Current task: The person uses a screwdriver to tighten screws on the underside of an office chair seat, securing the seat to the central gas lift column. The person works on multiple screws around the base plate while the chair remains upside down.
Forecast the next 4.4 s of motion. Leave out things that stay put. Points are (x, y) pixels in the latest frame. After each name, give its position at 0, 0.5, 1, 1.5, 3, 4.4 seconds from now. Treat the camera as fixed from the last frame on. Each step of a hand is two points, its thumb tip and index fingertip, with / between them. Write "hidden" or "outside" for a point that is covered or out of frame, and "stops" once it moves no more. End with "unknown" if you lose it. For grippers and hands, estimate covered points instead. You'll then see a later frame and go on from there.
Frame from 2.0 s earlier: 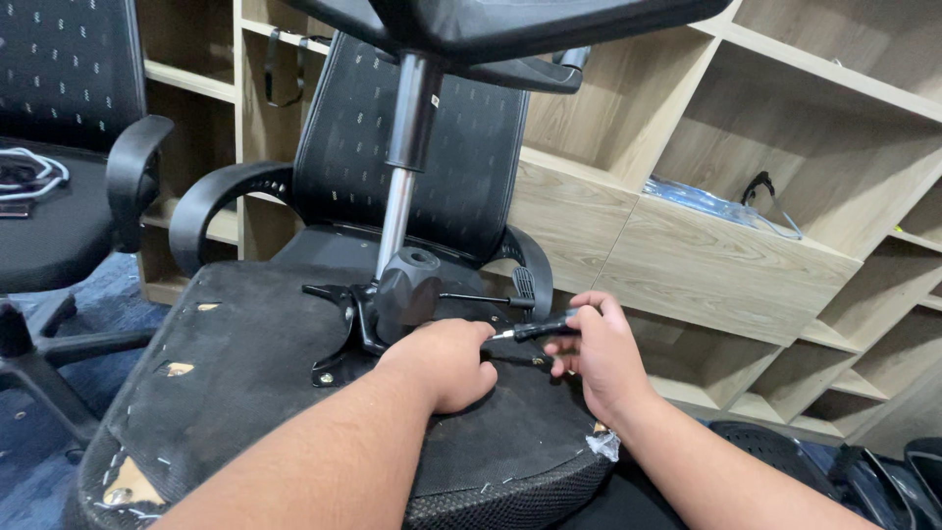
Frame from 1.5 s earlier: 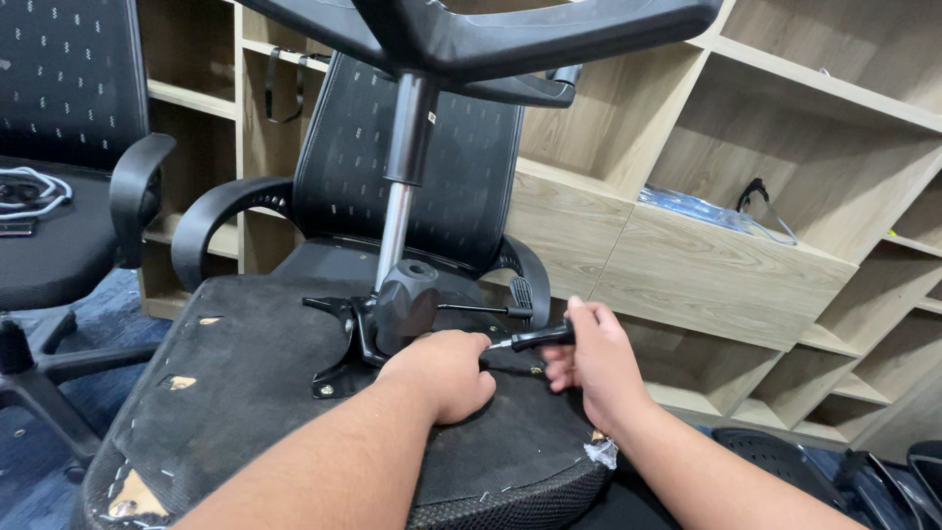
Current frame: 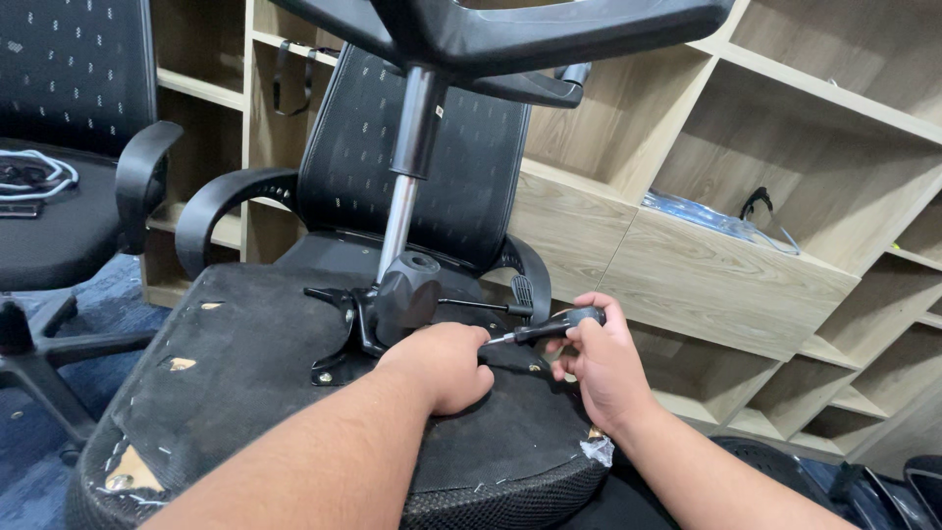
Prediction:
left hand: (479, 374)/(479, 351) (492, 371)/(479, 349) (501, 370)/(481, 349) (495, 374)/(481, 351) (479, 374)/(481, 352) (480, 375)/(482, 347)
right hand: (580, 324)/(578, 308) (581, 306)/(567, 313) (576, 304)/(569, 313) (577, 323)/(579, 311) (565, 316)/(570, 318) (579, 319)/(573, 319)

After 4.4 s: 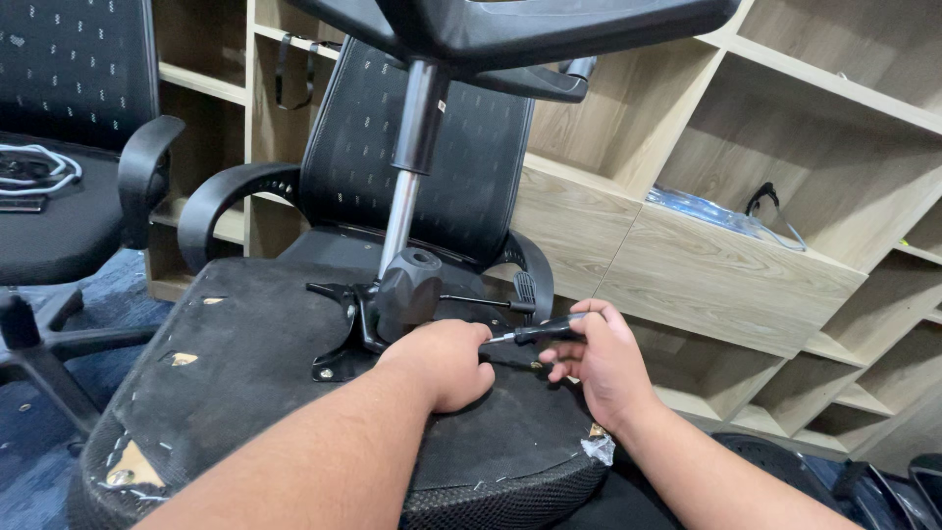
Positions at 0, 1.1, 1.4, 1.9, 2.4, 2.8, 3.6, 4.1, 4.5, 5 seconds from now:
right hand: (580, 315)/(575, 315) (568, 310)/(567, 318) (584, 300)/(566, 316) (570, 311)/(563, 320) (570, 321)/(565, 313) (569, 316)/(570, 313) (568, 311)/(566, 314) (565, 317)/(570, 316) (565, 310)/(563, 321) (561, 317)/(563, 311)

